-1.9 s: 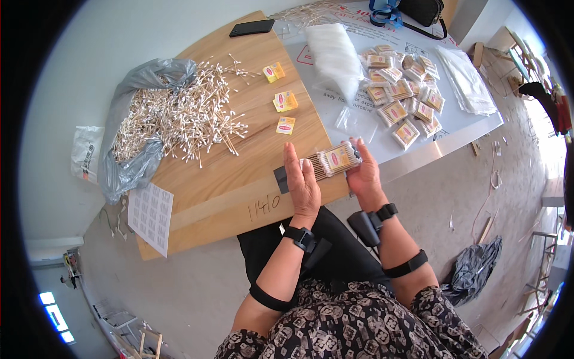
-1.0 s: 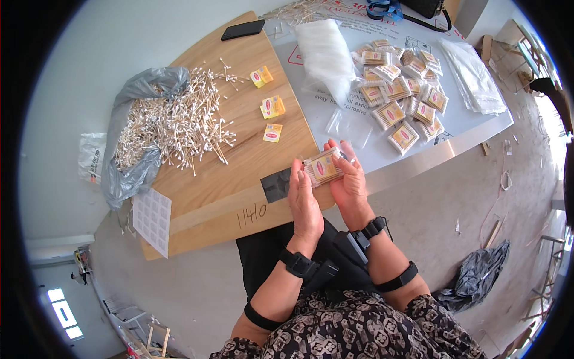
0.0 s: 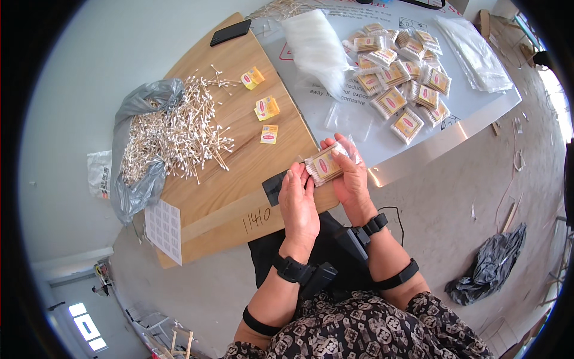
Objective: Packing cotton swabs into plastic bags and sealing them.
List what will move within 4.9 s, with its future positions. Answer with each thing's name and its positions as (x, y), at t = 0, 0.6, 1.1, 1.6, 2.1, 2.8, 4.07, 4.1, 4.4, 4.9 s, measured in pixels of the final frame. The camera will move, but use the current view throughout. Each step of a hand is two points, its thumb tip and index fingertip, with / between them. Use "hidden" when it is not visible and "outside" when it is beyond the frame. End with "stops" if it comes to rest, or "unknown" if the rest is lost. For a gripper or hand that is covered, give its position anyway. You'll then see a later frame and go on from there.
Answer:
clear plastic bag of cotton swabs with yellow label: (326, 163) (336, 158) (339, 157) (340, 156) (341, 156) (342, 156) (374, 159) (370, 163) (330, 198) (270, 223)
left hand: (287, 170)/(298, 162) (287, 168)/(300, 162) (295, 173)/(298, 168) (295, 183)/(302, 174) (286, 175)/(302, 161) (301, 180)/(303, 173) (322, 191)/(318, 175) (324, 194)/(319, 174) (310, 208)/(317, 196) (257, 227)/(257, 226)
right hand: (333, 151)/(335, 135) (331, 151)/(333, 137) (331, 150)/(333, 138) (332, 149)/(333, 138) (332, 151)/(333, 140) (335, 147)/(334, 141) (378, 145)/(376, 143) (374, 149)/(371, 147) (333, 174)/(325, 175) (297, 215)/(296, 201)

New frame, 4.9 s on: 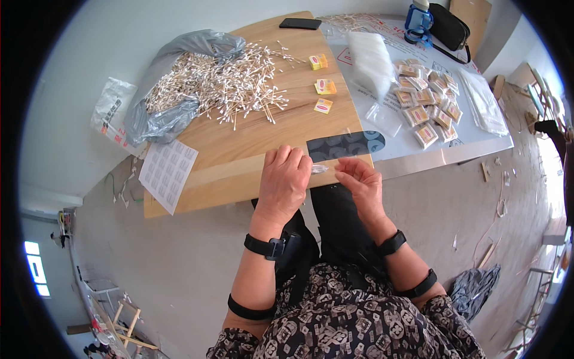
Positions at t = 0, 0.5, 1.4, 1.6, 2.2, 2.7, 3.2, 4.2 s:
left hand: (303, 170)/(305, 168) (310, 174)/(309, 167) (315, 163)/(310, 163) (314, 163)/(309, 163) (307, 165)/(300, 165) stops
right hand: (337, 174)/(336, 164) (318, 170)/(317, 164) (321, 161)/(322, 161) (321, 159)/(321, 158) (323, 161)/(323, 159) (308, 167)/(308, 161) (325, 163)/(330, 162) (318, 163)/(315, 162)

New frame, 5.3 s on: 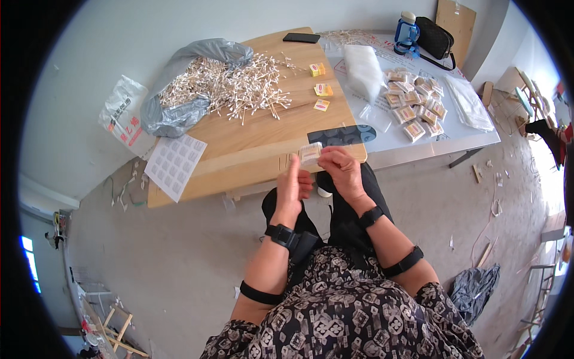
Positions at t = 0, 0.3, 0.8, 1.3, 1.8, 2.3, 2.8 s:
clear plastic bag of cotton swabs with yellow label: (310, 153) (307, 163) (306, 164) (309, 161) (305, 164) (308, 163) (310, 163)
left hand: (292, 157)/(303, 174) (306, 174)/(307, 178) (312, 177)/(312, 177) (302, 175)/(300, 177) (299, 172)/(302, 179) (300, 175)/(301, 180) (305, 176)/(305, 180)
right hand: (322, 163)/(321, 159) (323, 175)/(324, 172) (316, 177)/(319, 180) (319, 174)/(322, 179) (316, 176)/(320, 180) stops

